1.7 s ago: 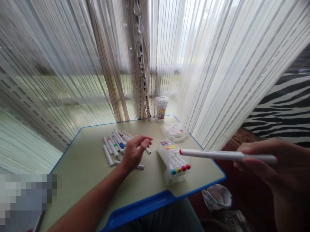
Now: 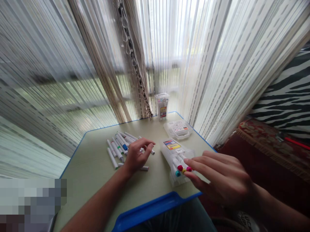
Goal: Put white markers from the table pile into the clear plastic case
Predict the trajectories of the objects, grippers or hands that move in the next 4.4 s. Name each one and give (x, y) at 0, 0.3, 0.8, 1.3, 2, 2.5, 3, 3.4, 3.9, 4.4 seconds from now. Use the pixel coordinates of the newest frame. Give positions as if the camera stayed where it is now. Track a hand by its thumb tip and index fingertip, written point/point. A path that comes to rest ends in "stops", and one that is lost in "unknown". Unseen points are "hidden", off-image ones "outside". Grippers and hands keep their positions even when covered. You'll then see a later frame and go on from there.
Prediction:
white marker with green ends: hidden hidden hidden hidden hidden (129, 141) (133, 137) (146, 136) (152, 140) (152, 135)
left hand: (152, 145)/(155, 147) (151, 144)/(154, 146) (133, 140)/(139, 137) (123, 134)/(125, 133) (132, 139)/(135, 137) (130, 143)/(133, 142) (135, 142)/(137, 140) (144, 125)/(145, 124) (159, 129)/(159, 127) (149, 134)/(149, 134)
right hand: (191, 175)/(185, 170) (183, 117)/(181, 121) (164, 125)/(163, 128) (163, 126)/(162, 128) (164, 125)/(164, 128) (164, 126)/(164, 128) (164, 126)/(163, 129) (163, 126)/(163, 130) (163, 128)/(156, 119) (160, 129)/(161, 130)

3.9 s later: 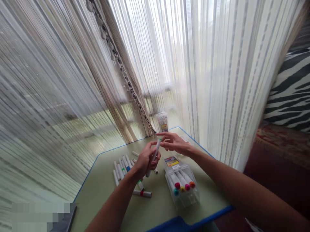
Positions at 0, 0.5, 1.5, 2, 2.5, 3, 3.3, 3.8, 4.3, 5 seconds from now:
white marker with green ends: (154, 157) (154, 152) (151, 151) (153, 150) stops
left hand: (159, 146)/(160, 144) (150, 151)/(152, 152) (147, 153)/(148, 151) (148, 153)/(148, 151) (147, 153)/(148, 151) (146, 152)/(149, 149) (145, 151)/(149, 151) (146, 152)/(149, 150) (149, 153)/(150, 150) (144, 151)/(149, 148)
right hand: (162, 145)/(157, 136) (161, 146)/(163, 147) (161, 145)/(160, 146) (161, 149)/(161, 148) (161, 149)/(160, 146) (162, 145)/(160, 145) stops

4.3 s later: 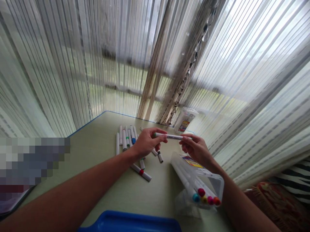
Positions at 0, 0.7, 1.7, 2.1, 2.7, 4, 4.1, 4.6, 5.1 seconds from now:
left hand: (169, 137)/(167, 135) (164, 132)/(167, 132) (165, 136)/(166, 135) (165, 134)/(165, 136) (166, 134)/(165, 135) (168, 137)/(165, 136) (169, 138)/(165, 137) (162, 130)/(166, 133) (168, 139)/(166, 139)
right hand: (184, 138)/(181, 137) (186, 136)/(182, 135) (183, 138)/(179, 137) (181, 139)/(179, 138) (182, 139)/(179, 136) (183, 139)/(180, 137) (182, 139)/(180, 138) (189, 132)/(182, 133) (183, 139)/(181, 138)

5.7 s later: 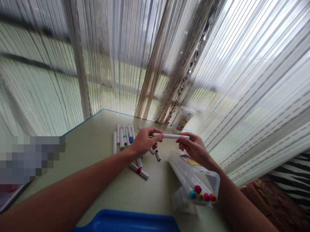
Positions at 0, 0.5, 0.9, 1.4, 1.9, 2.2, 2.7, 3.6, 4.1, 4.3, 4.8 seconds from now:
left hand: (165, 136)/(164, 135) (165, 135)/(165, 132) (167, 135)/(164, 135) (164, 134)/(164, 133) (163, 133)/(165, 133) (165, 134)/(165, 133) (161, 130)/(164, 132) (159, 126)/(161, 128) (165, 132)/(162, 131) (166, 135)/(162, 133) (164, 132)/(161, 133)
right hand: (180, 138)/(179, 136) (181, 137)/(179, 135) (181, 137)/(179, 135) (181, 137)/(178, 136) (182, 136)/(179, 135) (182, 136)/(179, 134) (184, 133)/(179, 132) (186, 131)/(179, 130) (183, 134)/(179, 136) (181, 136)/(179, 137) (183, 134)/(177, 134)

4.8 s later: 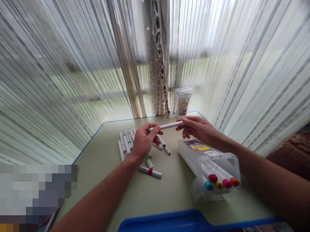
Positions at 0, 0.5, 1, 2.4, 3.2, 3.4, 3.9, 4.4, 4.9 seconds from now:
left hand: (161, 126)/(160, 127) (158, 126)/(161, 126) (153, 124)/(157, 123) (162, 129)/(161, 127) (163, 129)/(163, 129) (160, 127)/(161, 129) (163, 129)/(162, 128) (158, 125)/(160, 125) (162, 128)/(161, 126)
right hand: (182, 120)/(177, 122) (183, 122)/(177, 123) (183, 120)/(175, 121) (180, 127)/(178, 126) (181, 124)/(178, 124) (183, 119)/(177, 121) (180, 126)/(177, 124) (185, 118)/(177, 120) (183, 122)/(178, 122)

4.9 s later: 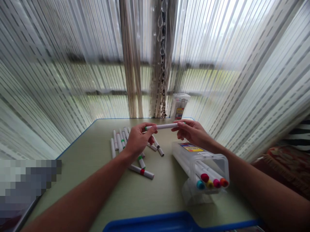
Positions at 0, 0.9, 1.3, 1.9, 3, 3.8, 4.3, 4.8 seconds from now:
left hand: (159, 127)/(157, 127) (152, 123)/(155, 124) (161, 129)/(157, 129) (154, 124)/(156, 125) (159, 126)/(158, 129) (161, 130)/(158, 129) (156, 125)/(158, 127) (159, 127)/(158, 129)

